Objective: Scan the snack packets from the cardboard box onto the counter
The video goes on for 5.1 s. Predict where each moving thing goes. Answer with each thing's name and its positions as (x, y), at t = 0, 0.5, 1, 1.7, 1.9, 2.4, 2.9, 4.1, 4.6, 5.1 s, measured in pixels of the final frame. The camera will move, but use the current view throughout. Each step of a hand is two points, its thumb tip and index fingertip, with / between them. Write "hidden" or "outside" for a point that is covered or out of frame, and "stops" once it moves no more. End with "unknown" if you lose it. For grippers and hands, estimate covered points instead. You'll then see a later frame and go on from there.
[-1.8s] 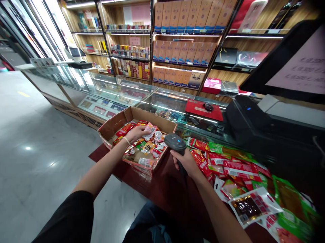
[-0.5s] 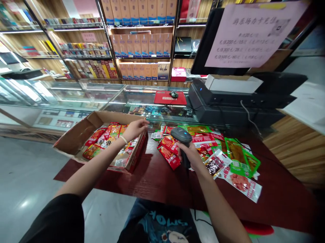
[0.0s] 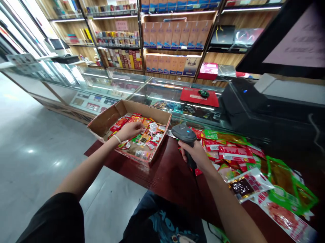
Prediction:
black barcode scanner: (185, 137) (172, 135) (173, 133) (179, 138) (180, 142) (196, 143) (229, 150) (157, 126) (156, 125) (166, 128)
small clear and orange snack packet: (143, 155) (143, 155) (144, 155) (149, 120) (150, 123) (162, 126) (181, 136) (168, 122) (168, 122) hidden
red-edged orange and green snack packet: (115, 137) (115, 137) (115, 137) (115, 137) (115, 137) (115, 137) (115, 137) (115, 137) (123, 138) (135, 119)
left hand: (144, 130)/(143, 130) (141, 152)/(145, 149) (144, 156)/(143, 154) (147, 123)/(147, 118) (149, 126)/(150, 121) (159, 129)/(158, 126) (177, 132)/(181, 129) (120, 131)/(120, 129) (118, 140)/(121, 136) (133, 119)/(136, 119)
right hand: (179, 142)/(183, 149) (166, 141)/(169, 146) (167, 138)/(170, 143) (173, 145)/(176, 146) (174, 149)/(179, 149) (189, 150)/(193, 151) (221, 154)/(222, 158) (151, 133)/(157, 139) (151, 131)/(157, 137) (160, 133)/(165, 138)

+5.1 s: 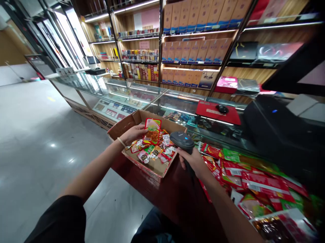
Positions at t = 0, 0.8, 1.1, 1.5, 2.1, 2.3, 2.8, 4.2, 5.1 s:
black barcode scanner: (183, 144) (207, 166) (226, 171) (251, 177) (201, 151) (186, 147) (179, 143) hidden (225, 161)
red-edged orange and green snack packet: (152, 131) (174, 130) (187, 139) (197, 155) (197, 155) (197, 155) (197, 155) (197, 155) hidden
red-edged orange and green snack packet: (151, 132) (151, 132) (151, 132) (151, 132) (151, 132) (151, 132) (152, 130) (198, 145) (204, 161)
left hand: (151, 131)/(152, 130) (176, 137)/(174, 127) (190, 142)/(187, 137) (198, 141)/(195, 135) (152, 129)/(150, 127) (148, 132)/(147, 130) (156, 142)/(151, 134) (192, 145)/(192, 142) (179, 138)/(177, 135)
right hand: (177, 148)/(182, 155) (200, 173)/(204, 172) unknown

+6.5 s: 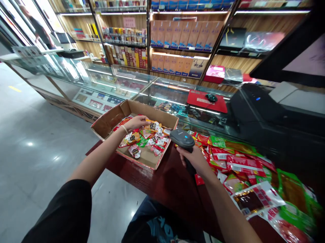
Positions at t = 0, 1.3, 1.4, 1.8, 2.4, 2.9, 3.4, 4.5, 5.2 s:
black barcode scanner: (183, 142) (252, 168) (248, 167) (235, 168) (218, 167) (227, 168) (232, 165) (184, 133) (187, 134)
small yellow and white snack packet: (154, 126) (207, 152) (206, 154) (196, 147) (186, 144) (192, 141) (209, 157) hidden hidden
red-edged orange and green snack packet: (148, 129) (148, 129) (148, 129) (148, 129) (148, 129) (148, 129) (148, 129) (151, 129) (153, 118)
left hand: (151, 124)/(148, 124) (209, 144)/(213, 149) (208, 144)/(212, 154) (198, 146)/(197, 144) (188, 143)/(186, 141) (195, 146)/(193, 141) (203, 148)/(201, 144) (149, 141)/(153, 127) (154, 122)/(151, 122)
right hand: (176, 147)/(181, 154) (243, 170)/(239, 177) (240, 169)/(236, 173) (226, 170)/(226, 178) (212, 172)/(216, 163) (220, 171)/(223, 176) (223, 167)/(223, 176) (177, 137)/(180, 142) (181, 139)/(184, 136)

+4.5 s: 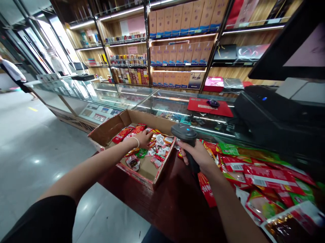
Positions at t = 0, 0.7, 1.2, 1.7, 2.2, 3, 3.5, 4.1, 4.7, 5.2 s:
black barcode scanner: (185, 136) (189, 137) (190, 139) (279, 137) (307, 141) (215, 135) (213, 134) (202, 138) outside (307, 138)
red-edged orange and green snack packet: (151, 138) (153, 125) (156, 125) (190, 135) (198, 165) stops
small clear and orange snack packet: hidden hidden hidden hidden hidden hidden (164, 134) (168, 121) (233, 146) (240, 171)
left hand: (150, 150)/(154, 135) (152, 128)/(150, 128) (154, 128)/(154, 127) (195, 136)/(192, 134) (213, 146)/(214, 142) (160, 139)/(160, 136) (159, 135)/(159, 135) (163, 124)/(163, 124) (208, 142)/(204, 142) (203, 136)/(202, 134)
right hand: (177, 142)/(182, 148) (182, 142)/(186, 141) (184, 146)/(187, 150) (266, 138)/(264, 146) (289, 143)/(286, 150) (205, 140)/(208, 145) (204, 141)/(206, 146) (195, 146)/(203, 155) (308, 146)/(295, 150) (289, 143)/(276, 143)

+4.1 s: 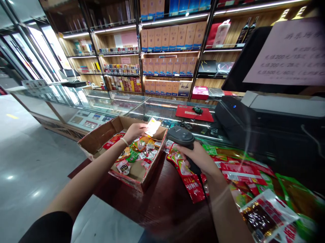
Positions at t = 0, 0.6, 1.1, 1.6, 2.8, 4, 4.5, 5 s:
black barcode scanner: (182, 140) (262, 138) (249, 136) (190, 138) (191, 136) (251, 137) (271, 141) (197, 138)
small clear and orange snack packet: (153, 126) (204, 145) (209, 165) hidden hidden hidden hidden hidden
small yellow and clear snack packet: hidden hidden hidden (151, 141) (154, 128) (189, 153) (203, 158) hidden
left hand: (152, 129)/(152, 129) (190, 144)/(188, 144) (186, 138)/(185, 137) (150, 136)/(148, 134) (151, 131)/(151, 127) (183, 148)/(188, 144) (206, 163)/(210, 161) (148, 137)/(148, 135)
right hand: (176, 147)/(183, 154) (251, 142)/(246, 146) (238, 141)/(233, 141) (183, 144)/(186, 149) (184, 143)/(187, 147) (242, 142)/(239, 145) (260, 143)/(255, 147) (190, 144)/(193, 148)

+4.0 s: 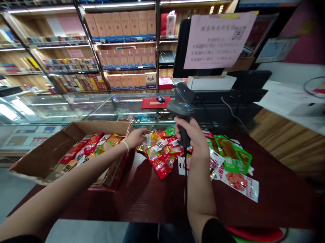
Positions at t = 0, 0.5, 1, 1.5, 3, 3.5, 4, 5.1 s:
black barcode scanner: (181, 113) (191, 113) (143, 125) (129, 133) (130, 133) (159, 119) (191, 113) (128, 130)
small yellow and clear snack packet: (152, 140) (163, 140) hidden hidden hidden hidden hidden hidden
small clear and orange snack packet: hidden hidden hidden (115, 149) (101, 123) (125, 127) (163, 144) hidden
left hand: (145, 137)/(150, 132) (165, 144)/(169, 141) (107, 136)/(108, 134) (116, 145)/(118, 144) (100, 124)/(100, 123) (124, 129)/(123, 128) (160, 145)/(164, 141) (108, 146)/(110, 144)
right hand: (175, 118)/(177, 121) (185, 116)/(185, 120) (137, 131)/(143, 134) (122, 140)/(129, 141) (126, 140)/(133, 140) (153, 125)/(159, 128) (184, 117)/(185, 121) (122, 138)/(128, 141)

